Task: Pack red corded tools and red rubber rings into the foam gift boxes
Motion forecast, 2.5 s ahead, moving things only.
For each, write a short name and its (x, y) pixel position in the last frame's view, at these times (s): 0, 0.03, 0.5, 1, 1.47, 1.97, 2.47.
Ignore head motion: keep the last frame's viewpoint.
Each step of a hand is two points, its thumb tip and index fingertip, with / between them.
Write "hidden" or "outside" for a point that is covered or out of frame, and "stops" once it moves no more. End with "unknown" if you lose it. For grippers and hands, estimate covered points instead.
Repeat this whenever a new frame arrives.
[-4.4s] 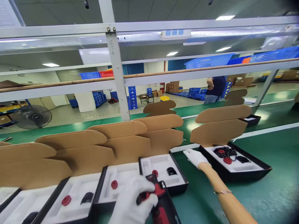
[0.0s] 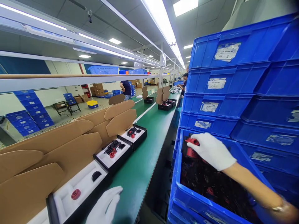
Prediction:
red and black corded tool: (192, 149) (191, 146) (111, 186) (77, 187) (77, 176) (67, 180) (90, 170)
left hand: (121, 191)/(125, 187) (121, 191)/(125, 187) (107, 192)/(118, 185) (74, 211)/(102, 195) (89, 204)/(98, 190) (61, 178)/(70, 173) (92, 173)/(89, 170)
right hand: (189, 144)/(193, 144) (189, 142)/(193, 142) (116, 170)/(116, 160) (66, 195)/(59, 196) (86, 166)/(87, 165) (70, 180)/(69, 177) (126, 141)/(127, 145)

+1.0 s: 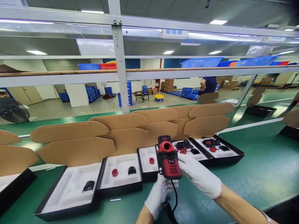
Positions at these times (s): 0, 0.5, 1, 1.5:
red and black corded tool: (168, 159) (158, 150) (155, 148) (165, 151)
left hand: (161, 173)/(177, 181) (174, 180)/(174, 174) (153, 144)/(156, 144) (168, 156)/(164, 151)
right hand: (172, 161)/(162, 157) (162, 146)/(162, 146) (158, 150)/(156, 147) (227, 153)/(220, 157)

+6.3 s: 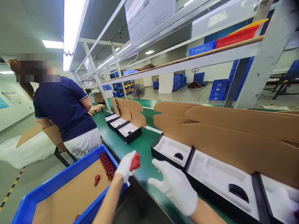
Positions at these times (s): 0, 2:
handful of red rubber rings: (135, 162) (152, 150)
left hand: (136, 151)/(136, 158) (148, 143)/(155, 149)
right hand: (155, 178)/(154, 165) (152, 152)/(151, 152)

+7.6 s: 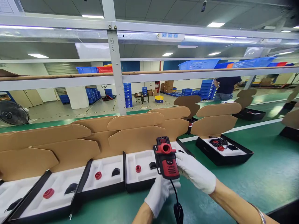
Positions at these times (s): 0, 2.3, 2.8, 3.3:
red and black corded tool: (167, 159) (151, 153) (146, 160) (146, 160)
red and black corded tool: hidden outside (252, 206) (182, 170)
right hand: (171, 157)/(162, 155) outside (256, 195)/(246, 184) (188, 170)/(178, 169)

